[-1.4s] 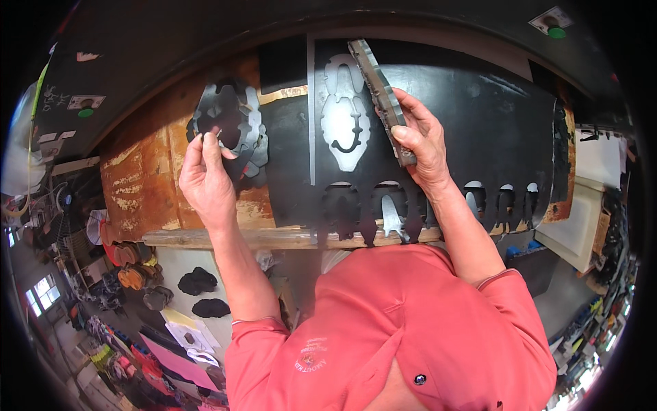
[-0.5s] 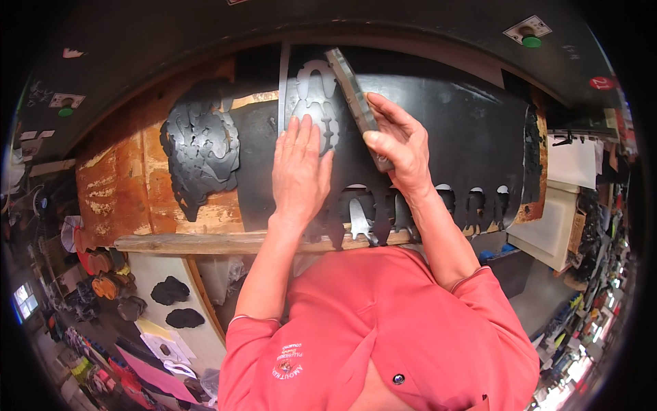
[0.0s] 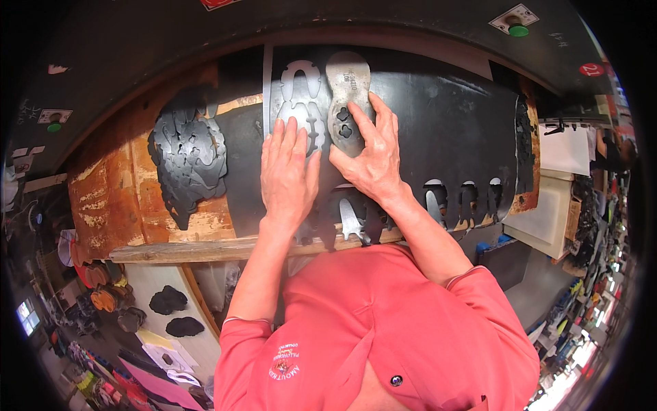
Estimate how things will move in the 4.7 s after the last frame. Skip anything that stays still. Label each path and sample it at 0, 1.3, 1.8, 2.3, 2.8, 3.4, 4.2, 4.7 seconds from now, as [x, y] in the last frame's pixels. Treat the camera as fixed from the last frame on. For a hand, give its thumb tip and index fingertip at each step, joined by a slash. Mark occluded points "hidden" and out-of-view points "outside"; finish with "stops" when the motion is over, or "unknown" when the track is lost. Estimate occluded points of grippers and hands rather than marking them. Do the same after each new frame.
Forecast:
metal sole-shaped cutting die: [348, 101] hidden hidden [351, 133] [359, 103] [384, 107] stops
large black rubber sheet: [409, 144] [426, 196] [413, 186] [413, 148] stops
black rubber sole cutout: hidden hidden hidden hidden hidden [363, 126] [200, 135] [201, 144]
worn wooden sliding press table: [251, 211] [286, 230] [277, 229] [259, 218] stops
left hand: [311, 155]/[304, 129] [335, 203]/[321, 211] [337, 206]/[321, 214] [339, 208]/[328, 211] [321, 159]/[326, 135] [360, 143]/[355, 157] [203, 152]/[217, 159] [320, 154]/[305, 121]
right hand: [339, 145]/[353, 104] [446, 170]/[447, 178] [438, 174]/[441, 180] [410, 155]/[418, 139] [352, 148]/[364, 103] [390, 130]/[385, 98] [399, 133]/[388, 100] [398, 137]/[394, 101]

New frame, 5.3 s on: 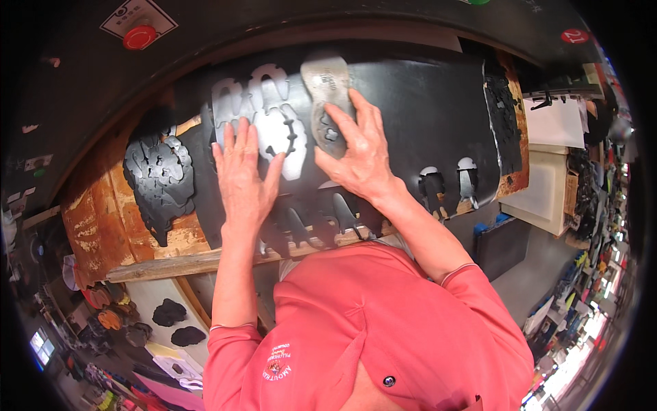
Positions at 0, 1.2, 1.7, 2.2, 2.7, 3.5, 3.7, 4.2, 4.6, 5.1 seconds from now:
metal sole-shaped cutting die: [328, 103] [313, 103] [320, 121] hidden hidden [328, 132] [317, 106] [349, 104] [360, 101] [363, 101]
large black rubber sheet: [392, 134] [380, 129] [400, 130] [366, 165] [360, 166] [368, 143] stops
black rubber sole cutout: hidden hidden hidden hidden hidden hidden hidden [322, 116] [328, 113] [326, 100]
worn wooden sliding press table: [221, 231] [221, 231] [230, 233] [238, 235] [245, 243] [224, 234] stops
left hand: [278, 158]/[254, 124] [294, 165]/[280, 136] [319, 217]/[312, 217] [310, 204]/[303, 207] [313, 205]/[304, 211] [313, 213]/[306, 210] [292, 149]/[289, 125] [304, 146]/[298, 123] [325, 142]/[308, 112] [338, 116]/[308, 100]
right hand: [322, 146]/[331, 106] [308, 144]/[315, 101] [335, 141]/[349, 107] [493, 90]/[492, 90] [410, 158]/[413, 161] [372, 150]/[382, 126] [306, 145]/[320, 94] [354, 130]/[355, 90] [371, 118]/[361, 86] [377, 121]/[365, 86]

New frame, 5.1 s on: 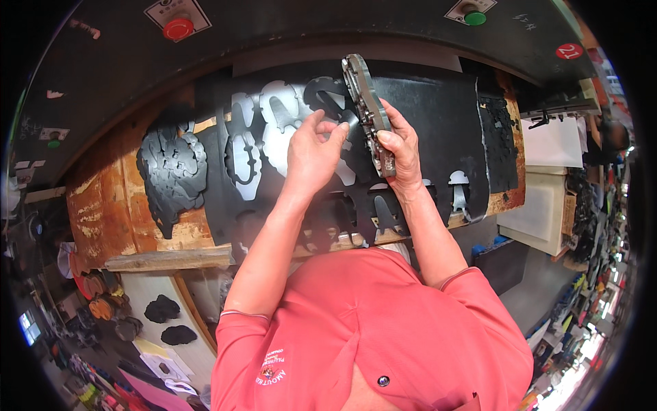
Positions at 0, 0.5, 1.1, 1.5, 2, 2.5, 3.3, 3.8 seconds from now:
metal sole-shaped cutting die: [369, 115] [373, 114] [371, 116] [370, 115] [364, 115] [398, 123] [498, 130] [475, 125]
black rubber sole cutout: [335, 113] [279, 132] [181, 149] [184, 152] [183, 162] hidden hidden hidden
left hand: [345, 128]/[319, 112] [267, 128]/[255, 112] [171, 143]/[160, 129] [176, 153]/[169, 140] [277, 146]/[266, 120] [296, 156]/[292, 123] [257, 173]/[259, 146] [260, 173]/[262, 146]
right hand: [380, 134]/[371, 102] [387, 134]/[377, 101] [384, 138]/[376, 102] [383, 138]/[375, 102] [372, 140]/[370, 104] [412, 138]/[396, 109] [528, 145]/[499, 113] [505, 131]/[480, 109]

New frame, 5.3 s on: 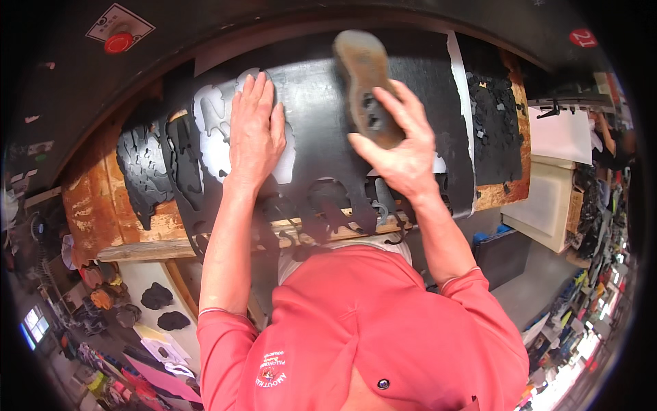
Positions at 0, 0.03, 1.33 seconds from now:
metal sole-shaped cutting die: [368, 87] [355, 89] [319, 101]
left hand: [277, 108]/[268, 82] [275, 107]/[268, 82] [282, 181]/[274, 171]
right hand: [366, 140]/[388, 95] [351, 140]/[370, 94] [315, 140]/[335, 94]

